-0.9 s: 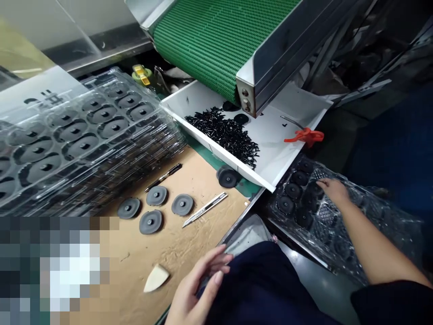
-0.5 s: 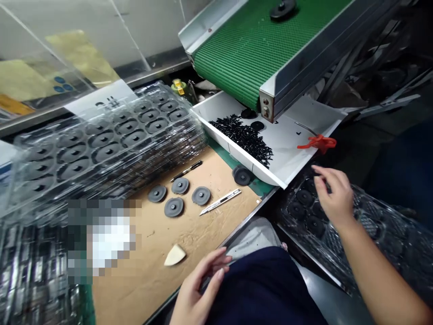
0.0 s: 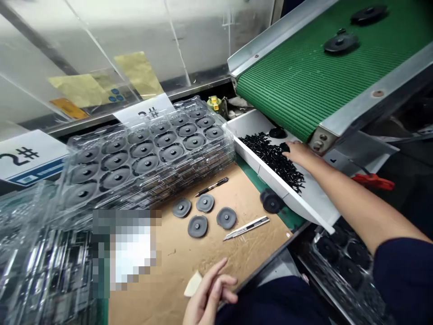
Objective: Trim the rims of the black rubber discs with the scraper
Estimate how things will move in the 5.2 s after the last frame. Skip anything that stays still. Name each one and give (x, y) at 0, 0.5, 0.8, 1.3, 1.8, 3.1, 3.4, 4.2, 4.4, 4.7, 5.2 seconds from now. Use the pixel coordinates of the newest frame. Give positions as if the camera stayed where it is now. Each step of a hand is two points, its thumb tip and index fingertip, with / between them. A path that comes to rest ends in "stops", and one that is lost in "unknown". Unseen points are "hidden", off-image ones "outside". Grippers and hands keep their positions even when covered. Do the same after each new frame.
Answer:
black rubber disc: (286, 147) (281, 155) (206, 303) outside outside hidden outside outside outside outside outside
cream wedge-shaped scraper: (194, 284) (194, 284) (194, 284) (167, 318) outside hidden hidden outside outside outside outside
right hand: (283, 152)/(285, 148) (277, 160)/(281, 144) (237, 320)/(202, 281) (191, 314)/(186, 308) outside outside outside outside outside outside outside

